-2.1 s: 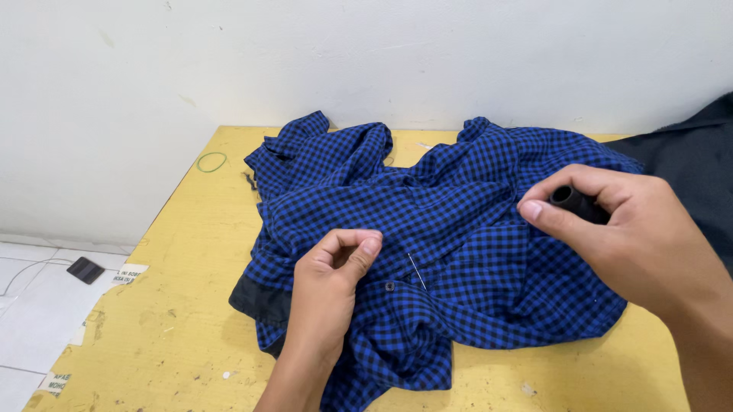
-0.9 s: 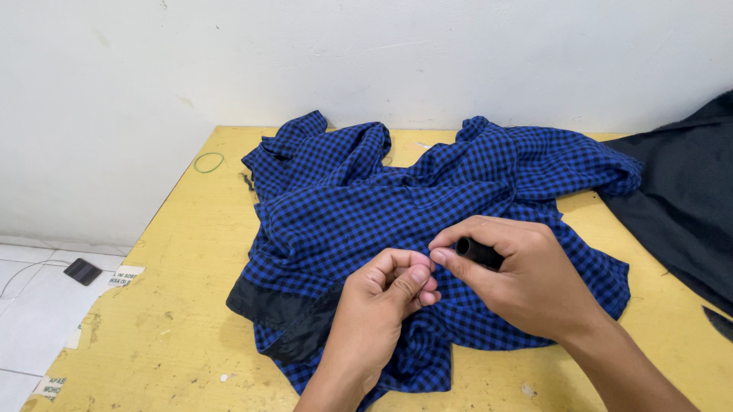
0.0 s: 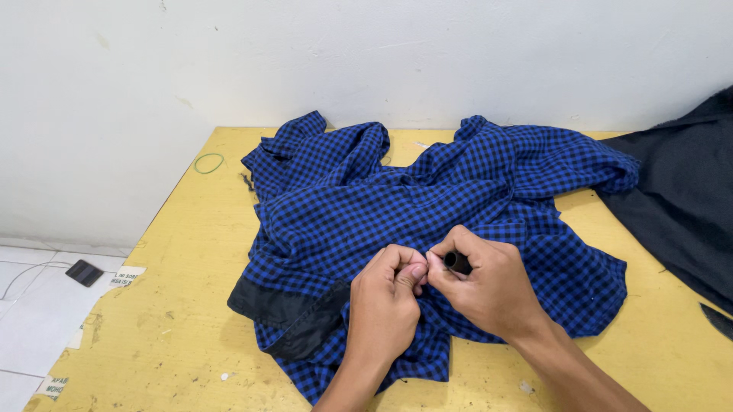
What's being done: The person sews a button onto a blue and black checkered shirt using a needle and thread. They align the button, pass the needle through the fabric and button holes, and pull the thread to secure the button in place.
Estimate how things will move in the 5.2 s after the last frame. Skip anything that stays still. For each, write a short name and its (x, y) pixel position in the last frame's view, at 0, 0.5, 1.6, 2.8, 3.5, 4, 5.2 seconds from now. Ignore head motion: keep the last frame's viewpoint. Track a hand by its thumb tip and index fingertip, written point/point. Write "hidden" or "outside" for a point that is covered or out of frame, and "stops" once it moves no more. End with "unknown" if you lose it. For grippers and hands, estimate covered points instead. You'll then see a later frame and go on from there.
black thread spool: (458, 262) (462, 259) (514, 214) (599, 243) stops
left hand: (418, 262)/(421, 268) (420, 263)/(424, 272) (437, 262)/(443, 269) (426, 263)/(431, 262) (424, 262)/(435, 252) (426, 262)/(422, 245) (421, 252)/(437, 251)
right hand: (427, 262)/(439, 261) (437, 255)/(446, 253) (489, 219)/(487, 216) (451, 261)/(446, 238) (454, 272)/(454, 266) (450, 273)/(446, 265) (454, 267)/(449, 262)

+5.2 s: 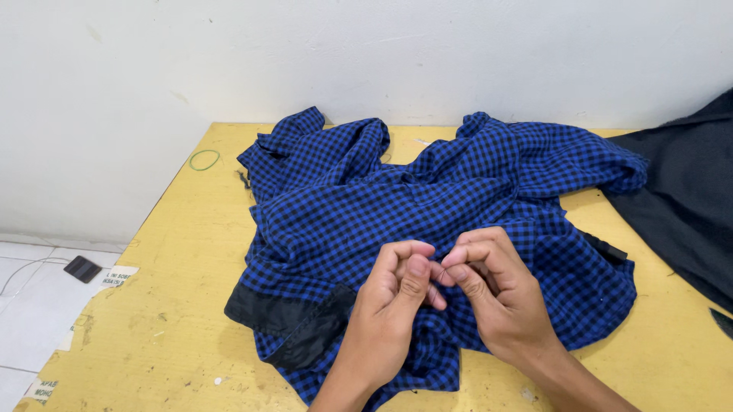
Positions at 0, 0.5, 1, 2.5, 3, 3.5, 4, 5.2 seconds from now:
left hand: (420, 258)/(436, 256) (434, 270)/(437, 282) (429, 264)/(436, 271) (435, 274)/(436, 287) (443, 275)/(445, 288) (440, 280)/(442, 288) (434, 273)/(439, 282) (422, 264)/(424, 269)
right hand: (454, 272)/(449, 267) (458, 265)/(454, 260) (448, 277)/(436, 257) (450, 266)/(440, 257) (448, 265)/(449, 272) (453, 272)/(458, 276) (451, 284)/(459, 276) (453, 295)/(460, 260)

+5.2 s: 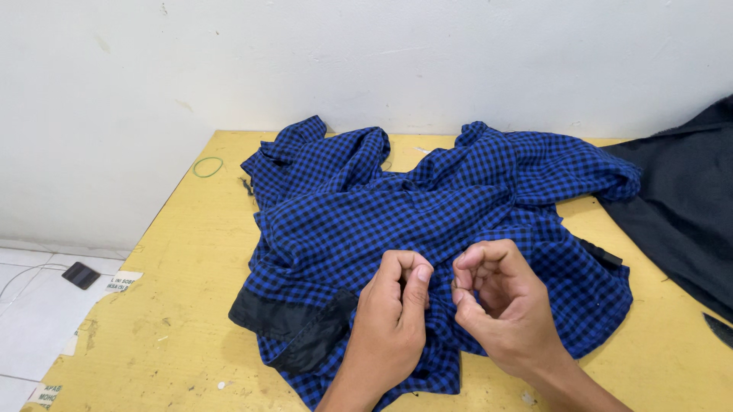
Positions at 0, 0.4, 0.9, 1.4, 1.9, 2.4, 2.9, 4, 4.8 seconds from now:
length of black thread: (442, 278) (434, 271) (432, 267) (441, 269) (451, 278) hidden hidden (461, 245) (456, 232)
left hand: (425, 270)/(426, 276) (415, 267)/(419, 277) (412, 272)/(416, 279) (421, 272)/(423, 280) (426, 282)/(429, 291) (414, 267)/(416, 251) (383, 271)/(383, 263) (398, 271)/(393, 265) (379, 252)/(382, 242)
right hand: (455, 301)/(462, 266) (456, 315)/(447, 264) (457, 311)/(442, 263) (467, 277)/(461, 269) (471, 279)/(470, 276) (494, 261)/(491, 258) (514, 244)/(510, 240) (541, 226)/(533, 222) (539, 219)/(531, 213)

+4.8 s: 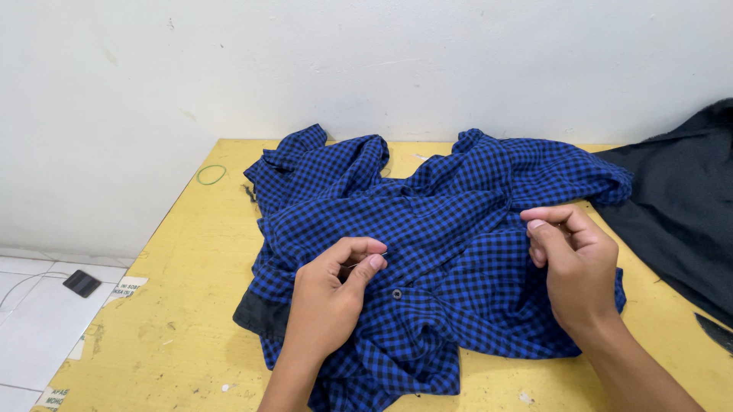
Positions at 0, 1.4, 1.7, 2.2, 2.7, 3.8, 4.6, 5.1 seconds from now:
length of black thread: (452, 237) (462, 237) (463, 234) (460, 231) (464, 232) (464, 227) hidden hidden
left hand: (377, 258)/(381, 248) (341, 258)/(376, 275) (321, 234)/(366, 271) (328, 234)/(354, 275) (341, 261)/(353, 272) (328, 255)/(329, 255) (379, 276)/(388, 255) (408, 294)/(421, 271)
right hand: (534, 224)/(526, 218) (560, 217)/(551, 214) (569, 215)/(561, 212) (577, 211)/(568, 208) (583, 210)/(575, 204) (599, 204)/(594, 200) (442, 272)/(442, 224) (436, 295)/(424, 247)

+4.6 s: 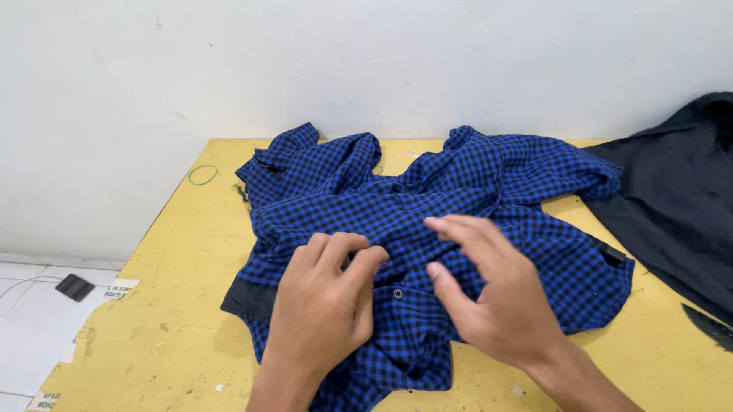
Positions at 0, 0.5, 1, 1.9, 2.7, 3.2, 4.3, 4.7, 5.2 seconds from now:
silver sewing needle: hidden hidden (526, 194) hidden (532, 198) (478, 244) (511, 162) (520, 156) (514, 156)
left hand: (371, 276)/(379, 255) (400, 293)/(412, 269) (393, 266)/(385, 245) (415, 284)/(405, 274) (411, 278)/(397, 272) (396, 265)/(385, 259) (369, 203)/(377, 210) (365, 224)/(369, 224) (354, 225)/(350, 221)
right hand: (433, 271)/(432, 223) (429, 293)/(416, 246) (534, 214)/(514, 214) (466, 273)/(461, 273) (538, 217)/(544, 184) (479, 278)/(480, 268) (519, 182)/(516, 195) (527, 179)/(522, 191) (529, 176)/(521, 191)

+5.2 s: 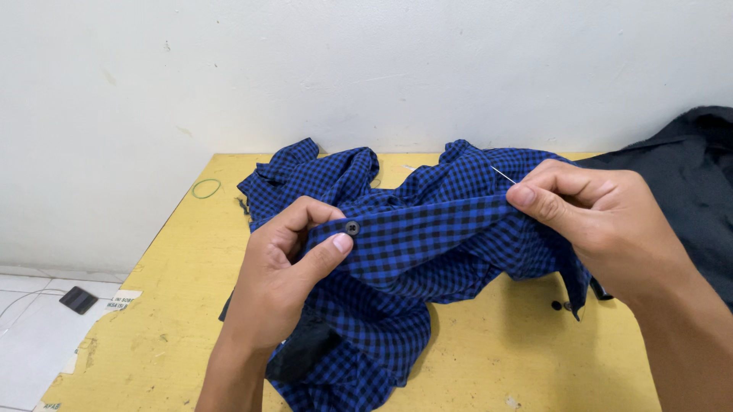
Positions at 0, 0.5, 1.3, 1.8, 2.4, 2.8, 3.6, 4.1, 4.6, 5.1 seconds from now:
blue and black checkered shirt: (410, 251) (410, 250) (416, 235) (410, 234) (412, 232) (411, 230) (411, 230) (412, 223) (419, 221) (415, 235)
silver sewing needle: (504, 175) (500, 170) (511, 137) (512, 137) (510, 142) (506, 142) (517, 128) (518, 132) (514, 135) (505, 144)
left hand: (346, 241)/(343, 236) (335, 237)/(337, 230) (364, 194)/(368, 198) (376, 230)/(374, 204) (396, 224)/(374, 209) (381, 224)/(370, 193) (397, 229)/(359, 188) (407, 231)/(364, 191) (415, 228)/(378, 189) (411, 204)/(411, 197)
right hand: (518, 195)/(511, 209) (515, 199)/(505, 204) (520, 162)/(506, 172) (523, 160)/(510, 170) (534, 159)/(512, 174) (526, 161)/(505, 175) (530, 151)/(512, 157) (533, 155)/(514, 159) (528, 156)/(510, 164) (521, 169)/(504, 176)

